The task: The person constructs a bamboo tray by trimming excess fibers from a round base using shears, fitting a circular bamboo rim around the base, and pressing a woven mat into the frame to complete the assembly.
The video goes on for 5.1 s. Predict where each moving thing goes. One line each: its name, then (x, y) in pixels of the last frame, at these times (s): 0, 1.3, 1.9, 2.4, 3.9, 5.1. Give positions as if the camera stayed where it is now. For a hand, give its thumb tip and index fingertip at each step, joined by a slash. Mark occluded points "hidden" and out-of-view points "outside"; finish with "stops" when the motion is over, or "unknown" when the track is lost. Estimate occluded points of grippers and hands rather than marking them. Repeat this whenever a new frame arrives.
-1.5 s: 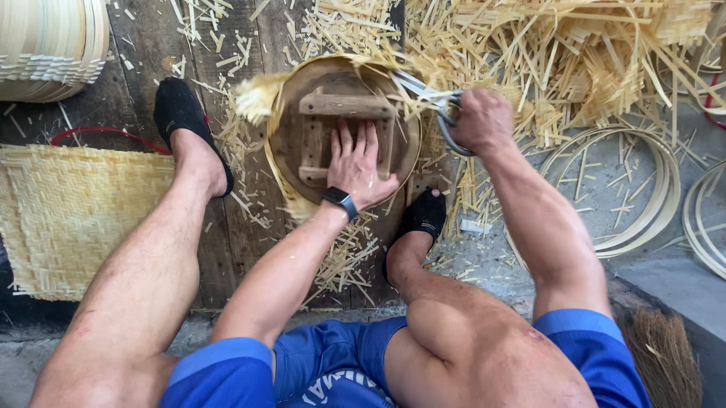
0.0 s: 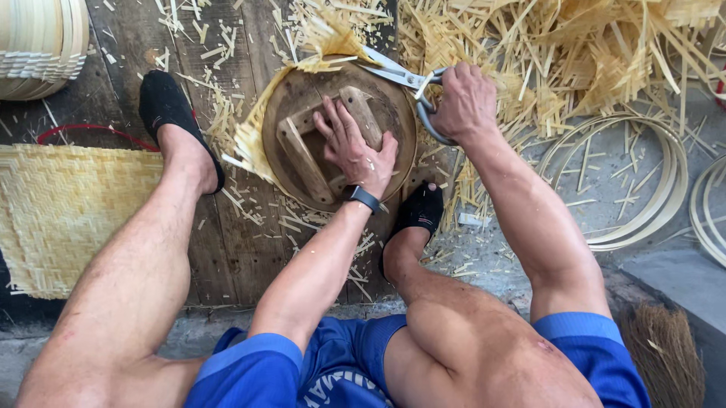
large metal shears: (415, 83) (422, 86) (437, 92) (452, 97) (515, 84) (515, 92)
round wooden base with bamboo rim: (338, 134) (350, 134) (348, 132) (352, 129) (346, 136) (349, 140)
left hand: (388, 134)/(333, 98) (369, 187)/(389, 133) (398, 156)/(356, 109) (387, 180)/(372, 120) (364, 106)/(349, 101) (299, 92)/(285, 101)
right hand: (432, 105)/(455, 86) (439, 103)/(470, 81) (463, 105)/(476, 97) (470, 102)/(482, 100) (484, 129)/(505, 112) (414, 155)/(417, 152)

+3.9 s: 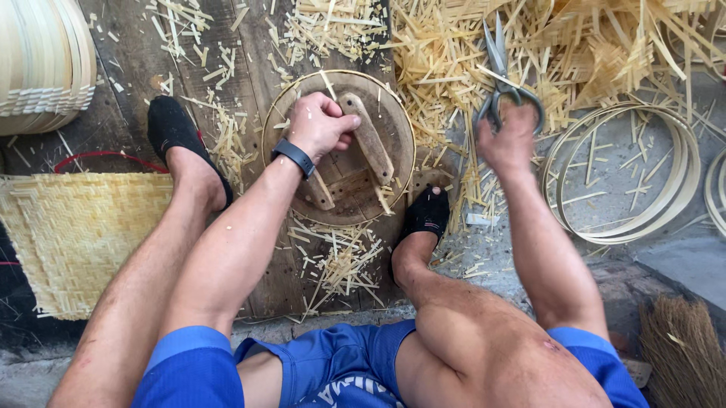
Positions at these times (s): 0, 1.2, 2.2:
left hand: (354, 117)/(338, 114) (291, 108)/(278, 117) (300, 193)/(298, 195)
right hand: (476, 130)/(496, 111) (408, 161)/(411, 158) (411, 171)/(412, 169)

